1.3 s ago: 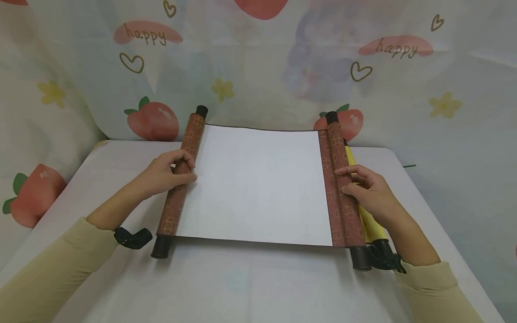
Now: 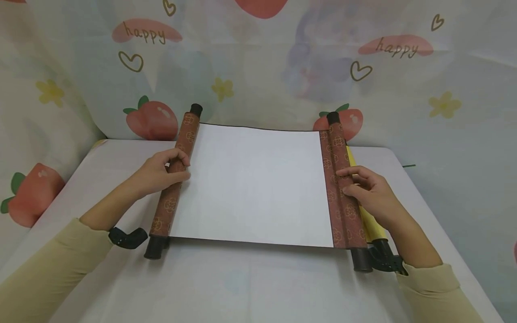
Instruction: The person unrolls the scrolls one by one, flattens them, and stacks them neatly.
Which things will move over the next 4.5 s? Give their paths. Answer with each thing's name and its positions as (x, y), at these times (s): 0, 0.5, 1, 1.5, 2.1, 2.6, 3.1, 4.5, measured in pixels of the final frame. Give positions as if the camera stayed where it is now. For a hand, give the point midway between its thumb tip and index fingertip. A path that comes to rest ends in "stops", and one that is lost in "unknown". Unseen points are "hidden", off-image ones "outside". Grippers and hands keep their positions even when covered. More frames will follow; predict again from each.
left hand: (198, 170) (194, 168) (194, 167) (193, 168) (197, 172) (192, 169) (187, 167) (184, 164)
right hand: (350, 180) (352, 181) (353, 182) (355, 182) (357, 182) (357, 182) (359, 183) (363, 182)

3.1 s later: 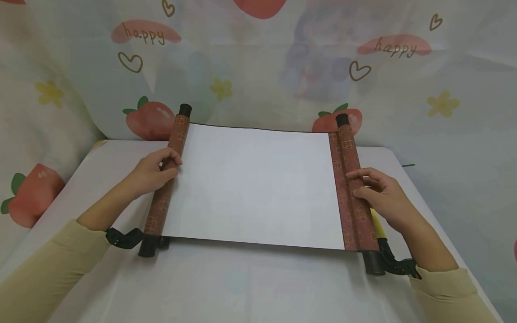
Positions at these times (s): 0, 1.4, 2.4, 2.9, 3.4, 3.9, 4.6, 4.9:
left hand: (187, 167) (184, 164) (180, 164) (182, 167) (173, 165) (175, 168) stops

